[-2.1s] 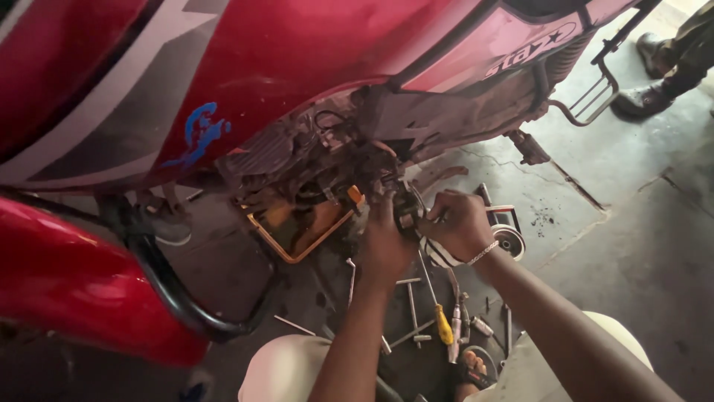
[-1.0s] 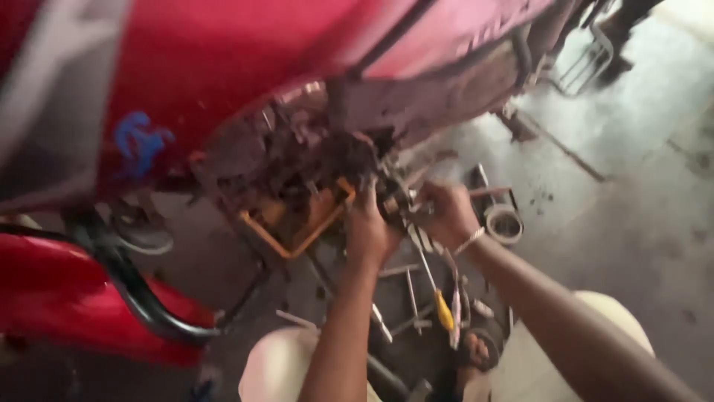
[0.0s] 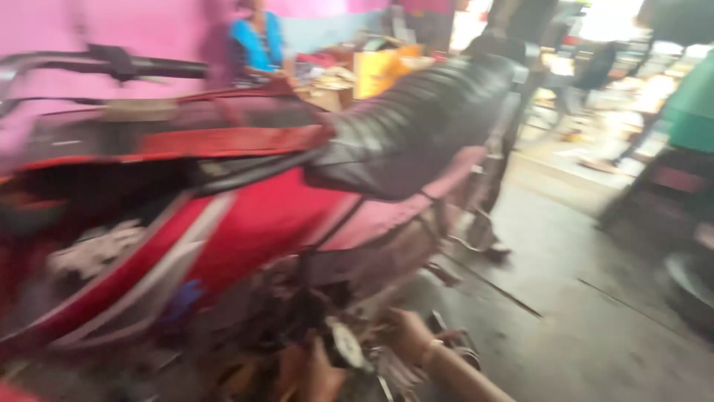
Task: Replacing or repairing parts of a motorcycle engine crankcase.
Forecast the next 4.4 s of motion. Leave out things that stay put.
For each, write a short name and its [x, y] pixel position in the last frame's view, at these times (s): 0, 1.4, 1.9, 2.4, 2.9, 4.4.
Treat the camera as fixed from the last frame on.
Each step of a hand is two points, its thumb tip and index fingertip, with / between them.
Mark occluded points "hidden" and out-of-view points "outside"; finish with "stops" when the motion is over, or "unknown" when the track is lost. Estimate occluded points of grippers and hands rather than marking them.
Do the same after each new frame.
black-and-white striped rag: [393, 366] [394, 367] [406, 362] [402, 363] [398, 349] [409, 305]
round metal stator plate with coils: [344, 344] [355, 330] [356, 334] [358, 329] [359, 325] [364, 331]
left hand: [347, 389]/[323, 354] [332, 341]/[338, 327] [345, 345]/[339, 326] [355, 343]/[338, 327] [362, 339]/[344, 328] [358, 333]/[353, 332]
right hand: [380, 339]/[377, 330] [364, 359]/[363, 332] [374, 352]/[367, 320] [371, 338]/[371, 323] [379, 319]/[372, 310] [406, 291]/[401, 292]

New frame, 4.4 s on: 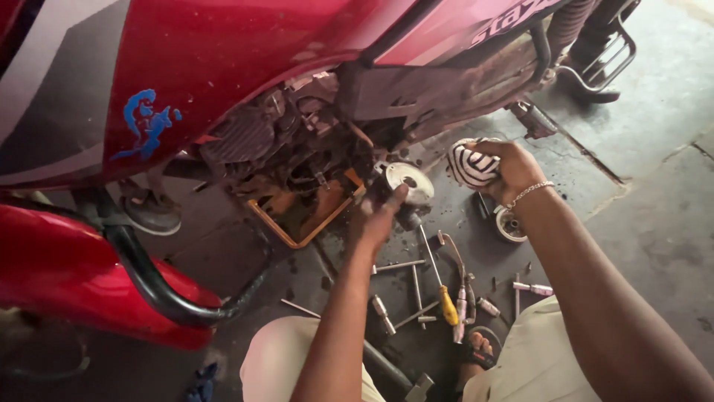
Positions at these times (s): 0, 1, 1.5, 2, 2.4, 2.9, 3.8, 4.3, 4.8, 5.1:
black-and-white striped rag: [473, 163] [392, 184] [436, 168] [430, 166] [445, 245] [524, 205] [427, 269] [458, 223] [453, 257] [484, 261]
round metal stator plate with coils: [407, 184] hidden hidden hidden [423, 189] [426, 203] stops
left hand: [401, 187]/[395, 183] [326, 206]/[350, 209] unknown
right hand: [474, 145]/[466, 145] [399, 215]/[395, 184] [454, 160]/[449, 144] [443, 195]/[438, 149] [440, 274]/[439, 225] [508, 199]/[522, 185] [411, 286]/[406, 246] [433, 239]/[434, 211] [434, 256]/[434, 235] [475, 236]/[470, 222]

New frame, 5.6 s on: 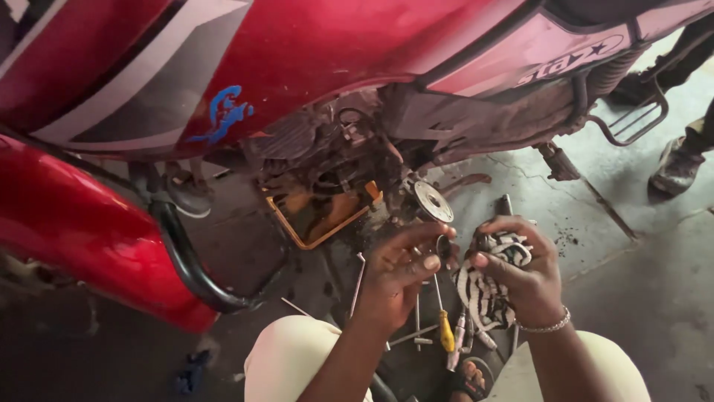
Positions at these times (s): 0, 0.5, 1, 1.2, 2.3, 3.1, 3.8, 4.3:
black-and-white striped rag: [489, 279] [488, 284] [448, 276] [453, 277] [498, 289] [520, 246] [445, 268] [447, 259]
small dark ring: [444, 247] [454, 250] hidden hidden [474, 265] [427, 272] hidden hidden
left hand: [433, 262]/[442, 226] [455, 268]/[455, 230] [459, 248]/[457, 220] [464, 240]/[469, 216] [465, 263]/[470, 248] [419, 255]/[430, 256] [413, 237]/[421, 234] [415, 239]/[423, 244]
right hand: [475, 262]/[485, 236] [468, 262]/[471, 240] [434, 277]/[436, 264] [451, 255]/[452, 243] [469, 287]/[483, 257] [535, 236]/[521, 220] [441, 287]/[440, 229] [435, 272]/[446, 228]

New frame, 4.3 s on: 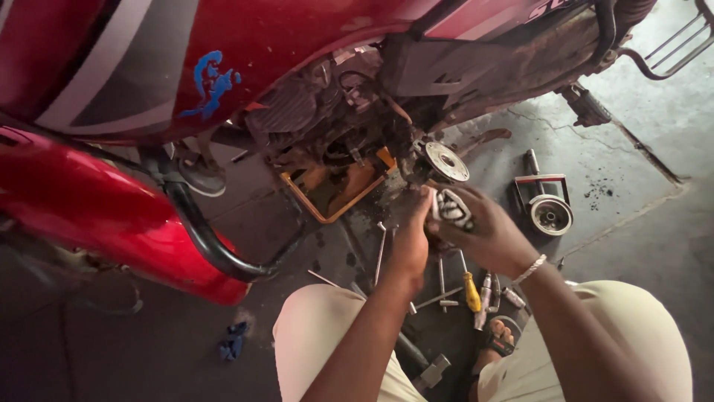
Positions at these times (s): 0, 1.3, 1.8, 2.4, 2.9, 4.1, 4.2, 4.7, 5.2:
black-and-white striped rag: [452, 210] [388, 186] [387, 186] [381, 186] [410, 199] [379, 160] [381, 156] [379, 156] [390, 166]
round metal stator plate with coils: [445, 163] [405, 163] [381, 167] [344, 173] [385, 167] hidden hidden [392, 183] [392, 183]
left hand: [419, 194]/[430, 200] [367, 180]/[378, 175] [360, 184]/[376, 178] [354, 185]/[366, 173] [390, 169]/[397, 167] [389, 135]/[374, 135] [391, 135]/[378, 130] [389, 138]/[377, 135] [391, 129]/[378, 128]
right hand: [440, 224]/[448, 179] [414, 193]/[438, 158] [381, 185]/[406, 168] [370, 194]/[380, 171] [382, 186]/[387, 167] [396, 155]/[393, 144] [393, 157]/[391, 141] [404, 149]/[419, 120] [400, 106]/[398, 97]

